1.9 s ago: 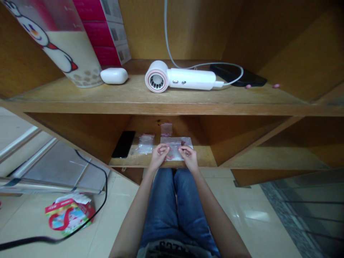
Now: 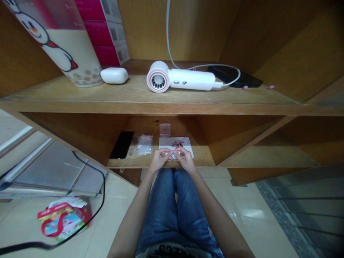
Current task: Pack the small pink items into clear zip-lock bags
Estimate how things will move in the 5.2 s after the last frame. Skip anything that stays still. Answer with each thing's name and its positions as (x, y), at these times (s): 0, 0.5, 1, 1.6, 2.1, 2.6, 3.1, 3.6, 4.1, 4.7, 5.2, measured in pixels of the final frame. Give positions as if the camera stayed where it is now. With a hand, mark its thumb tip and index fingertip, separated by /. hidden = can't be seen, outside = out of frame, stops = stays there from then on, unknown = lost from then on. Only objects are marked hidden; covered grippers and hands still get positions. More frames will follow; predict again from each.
clear zip-lock bag: (173, 156) (173, 156) (172, 154) (168, 150) (165, 131) stops
clear zip-lock bag: hidden hidden hidden hidden hidden hidden (146, 143) (146, 144) (148, 146) (165, 151) (170, 148)
left hand: (173, 153)/(174, 153) (173, 153)/(174, 153) (170, 150)/(170, 152) (161, 145)/(163, 143) (163, 145)/(163, 144) (162, 146)/(163, 145) (142, 142)/(134, 136) (142, 144)/(137, 137) (159, 151)/(160, 144) (173, 161)/(172, 146) (177, 155)/(172, 140)
right hand: (175, 152)/(174, 153) (174, 152)/(173, 153) (176, 151)/(173, 151) (174, 147)/(172, 147) (168, 124)/(168, 128) (176, 127)/(176, 128) (191, 139)/(190, 139) (191, 139)/(190, 139) (192, 140)/(190, 139) (191, 140)/(189, 139) (188, 142)/(187, 140)

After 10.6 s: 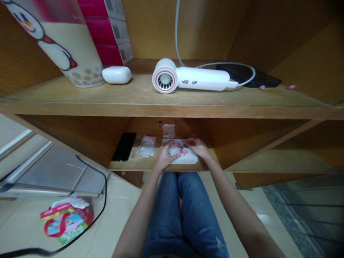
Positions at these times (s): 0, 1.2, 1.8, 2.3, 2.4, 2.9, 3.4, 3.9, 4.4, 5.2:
clear zip-lock bag: (174, 150) (174, 151) (174, 151) (174, 150) (174, 151) (172, 150) (176, 148) (180, 148) (180, 148) (179, 150)
left hand: (180, 155)/(175, 143) (180, 155)/(175, 143) (180, 155)/(174, 143) (180, 155)/(174, 142) (180, 155)/(174, 142) (180, 154)/(174, 141) (171, 146)/(170, 141) (175, 145)/(173, 145) stops

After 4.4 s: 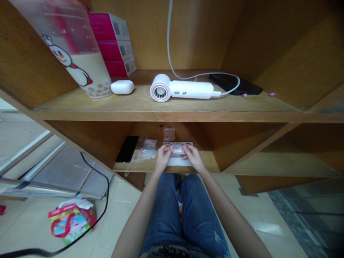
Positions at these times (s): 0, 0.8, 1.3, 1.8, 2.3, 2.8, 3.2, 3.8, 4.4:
clear zip-lock bag: (178, 150) (177, 151) (177, 154) (178, 153) (170, 146) (169, 135) stops
left hand: (173, 146)/(172, 147) (174, 148)/(174, 150) (176, 150)/(177, 150) (175, 148)/(178, 149) (166, 145)/(169, 146) (166, 146)/(166, 143) (170, 148)/(170, 145) (156, 145)/(145, 138) (159, 145)/(148, 136)
right hand: (183, 146)/(181, 149) (178, 149)/(178, 149) (177, 150)/(176, 150) (181, 149)/(179, 149) (175, 150)/(174, 146) (173, 135)/(173, 135) (172, 135)/(172, 133) (196, 144)/(196, 144) (196, 144)/(194, 144)

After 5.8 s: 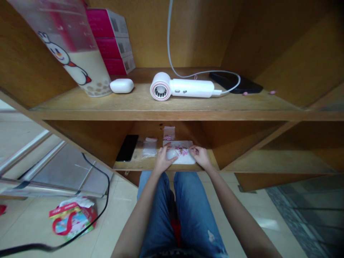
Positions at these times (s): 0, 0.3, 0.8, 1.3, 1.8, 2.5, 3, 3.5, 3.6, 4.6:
right hand: (190, 151)/(188, 150) (187, 153)/(187, 152) (182, 151)/(182, 151) (189, 152)/(188, 151) (187, 152)/(186, 151) (188, 152)/(188, 151) (188, 154)/(187, 155) (179, 150)/(178, 151) (182, 149)/(182, 150) (187, 152)/(186, 152)

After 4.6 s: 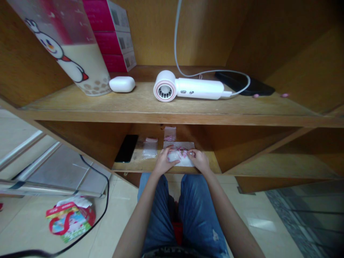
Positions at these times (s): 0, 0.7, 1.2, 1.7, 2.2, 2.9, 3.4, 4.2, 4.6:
clear zip-lock bag: (173, 156) (173, 155) (173, 155) (174, 155) (173, 156) (173, 155) (174, 155) (174, 153) (181, 151)
left hand: (179, 161)/(174, 147) (179, 161)/(174, 147) (179, 162)/(174, 147) (179, 162)/(174, 147) (179, 162)/(174, 147) (179, 161)/(174, 147) (179, 162)/(174, 147) (177, 155)/(171, 143) (176, 147)/(176, 150)
right hand: (189, 154)/(188, 154) (189, 151)/(190, 151) (188, 151)/(190, 151) (189, 153)/(188, 152) (181, 152)/(180, 153) (189, 150)/(188, 149) (185, 150)/(185, 150) (181, 151)/(180, 151) (186, 147)/(186, 141)

